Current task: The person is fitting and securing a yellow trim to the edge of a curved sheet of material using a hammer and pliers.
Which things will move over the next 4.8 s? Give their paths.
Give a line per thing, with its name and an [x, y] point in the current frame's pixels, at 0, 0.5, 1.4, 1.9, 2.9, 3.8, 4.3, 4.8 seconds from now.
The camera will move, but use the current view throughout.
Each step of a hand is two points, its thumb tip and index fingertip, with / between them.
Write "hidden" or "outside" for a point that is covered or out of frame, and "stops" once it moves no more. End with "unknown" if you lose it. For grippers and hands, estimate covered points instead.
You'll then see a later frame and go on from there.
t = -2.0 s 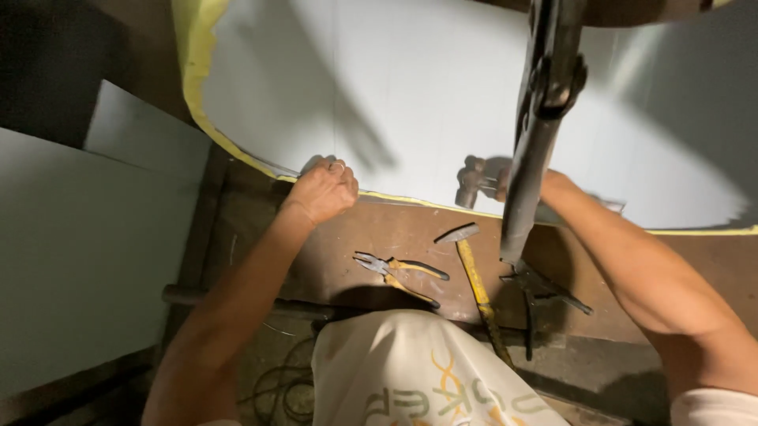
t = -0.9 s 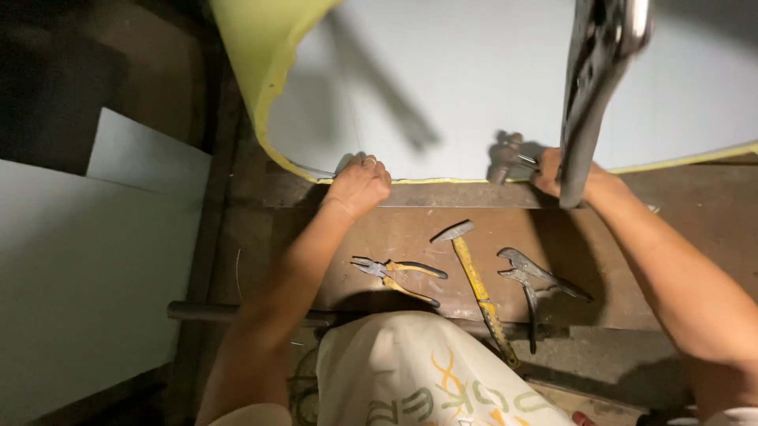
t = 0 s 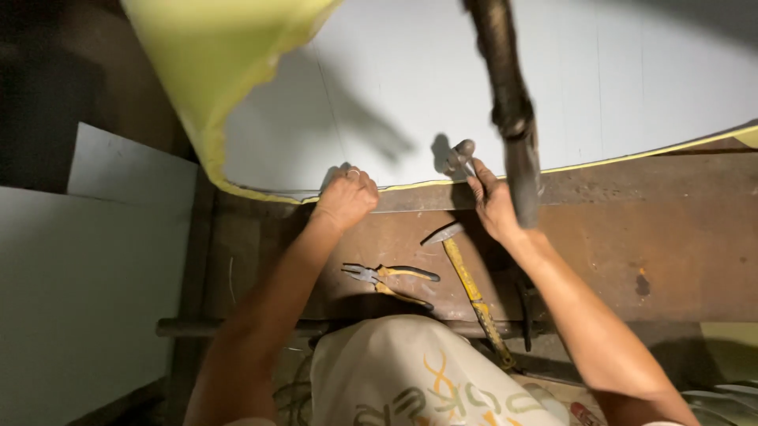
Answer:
ball-peen hammer with steel handle: [475, 175] [462, 180] [487, 179] [491, 180] [487, 191] stops
curved gray sheet with yellow trim: [456, 91] [442, 93] [444, 93] [445, 97] [438, 102] [435, 100] [426, 112] [438, 105]
left hand: [361, 189]/[358, 188] [363, 195]/[359, 191] [380, 200]/[366, 194] [338, 205]/[334, 192] [340, 210]/[338, 204] stops
right hand: [472, 183]/[475, 163] [468, 184]/[474, 180] [485, 182]/[489, 169] [488, 182]/[492, 173] [410, 198]/[422, 181] [390, 235]/[396, 224] [520, 305]/[552, 266] [510, 312]/[503, 306]

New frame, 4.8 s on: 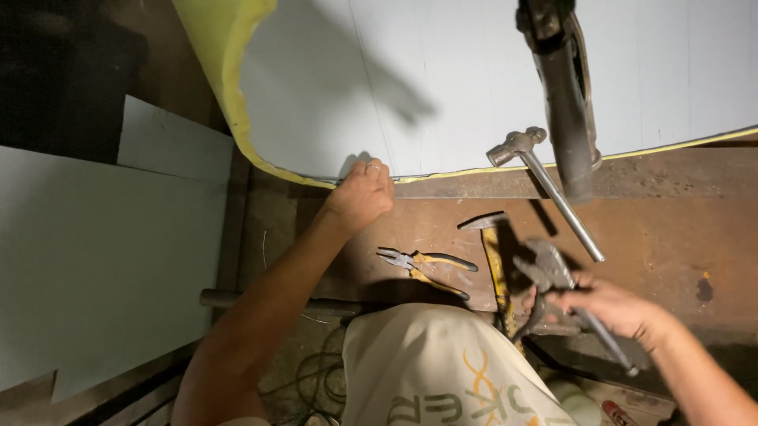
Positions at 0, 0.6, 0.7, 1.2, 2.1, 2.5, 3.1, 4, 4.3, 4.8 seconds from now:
dark metal locking pliers: [565, 296] [458, 216] [450, 210] [449, 203] [442, 224] [436, 215] [450, 199] [455, 195] [458, 192] [435, 207]
left hand: [369, 187]/[370, 178] [371, 189]/[375, 178] [371, 187]/[374, 178] [377, 195]/[378, 184] [377, 193]/[375, 184] [377, 193]/[376, 184] [379, 195]/[380, 182] [381, 192]/[382, 181] [378, 187]/[378, 178] [385, 188]/[383, 179]
right hand: [543, 300]/[534, 293] [466, 226]/[460, 237] [458, 217]/[447, 229] [457, 216]/[453, 229] [444, 236]/[437, 243] [457, 233]/[431, 225] [459, 208]/[453, 222] [451, 198]/[451, 219] [467, 174]/[448, 199] [431, 185]/[421, 207]

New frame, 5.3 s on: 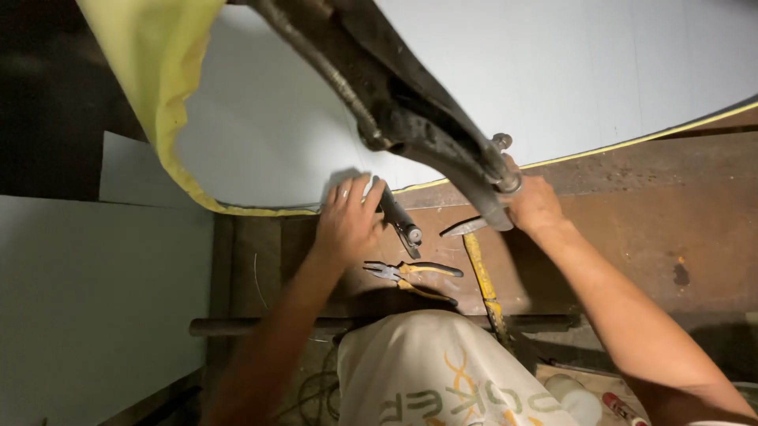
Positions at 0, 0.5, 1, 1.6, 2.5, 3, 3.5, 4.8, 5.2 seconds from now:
ball-peen hammer with steel handle: [512, 169] [512, 159] [496, 166] [490, 166] [471, 158] [468, 171] [477, 161] [479, 132] [476, 147]
curved gray sheet with yellow trim: [456, 88] [441, 85] [450, 82] [459, 77] [452, 68] [462, 65] [452, 61] [439, 67] [442, 75]
left hand: [379, 219]/[378, 189] [306, 195]/[293, 184] [299, 190]/[287, 182] [293, 186]/[270, 168] [287, 174]/[277, 154] [295, 156]/[287, 136] [287, 160]/[274, 140] [310, 173]/[285, 160] [308, 173]/[289, 153]
right hand: [515, 197]/[518, 180] [521, 190]/[513, 168] [505, 176]/[489, 158] [486, 155]/[477, 149] [476, 170]/[473, 160] [478, 167]/[456, 138] [496, 159]/[480, 136] [470, 133]/[476, 131] [470, 135]/[476, 134]

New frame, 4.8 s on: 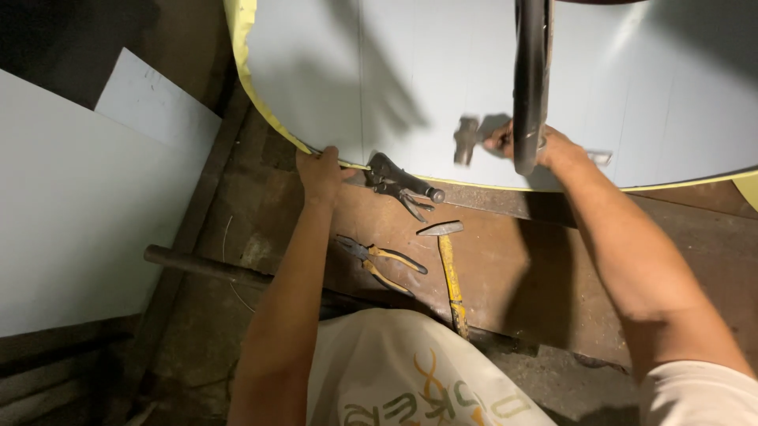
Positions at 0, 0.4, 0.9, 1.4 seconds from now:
ball-peen hammer with steel handle: [500, 144] [494, 157] [490, 155] [482, 158]
right hand: [486, 154]/[490, 156] [485, 156]/[490, 159] [478, 159]/[484, 157] [468, 158]/[488, 162]

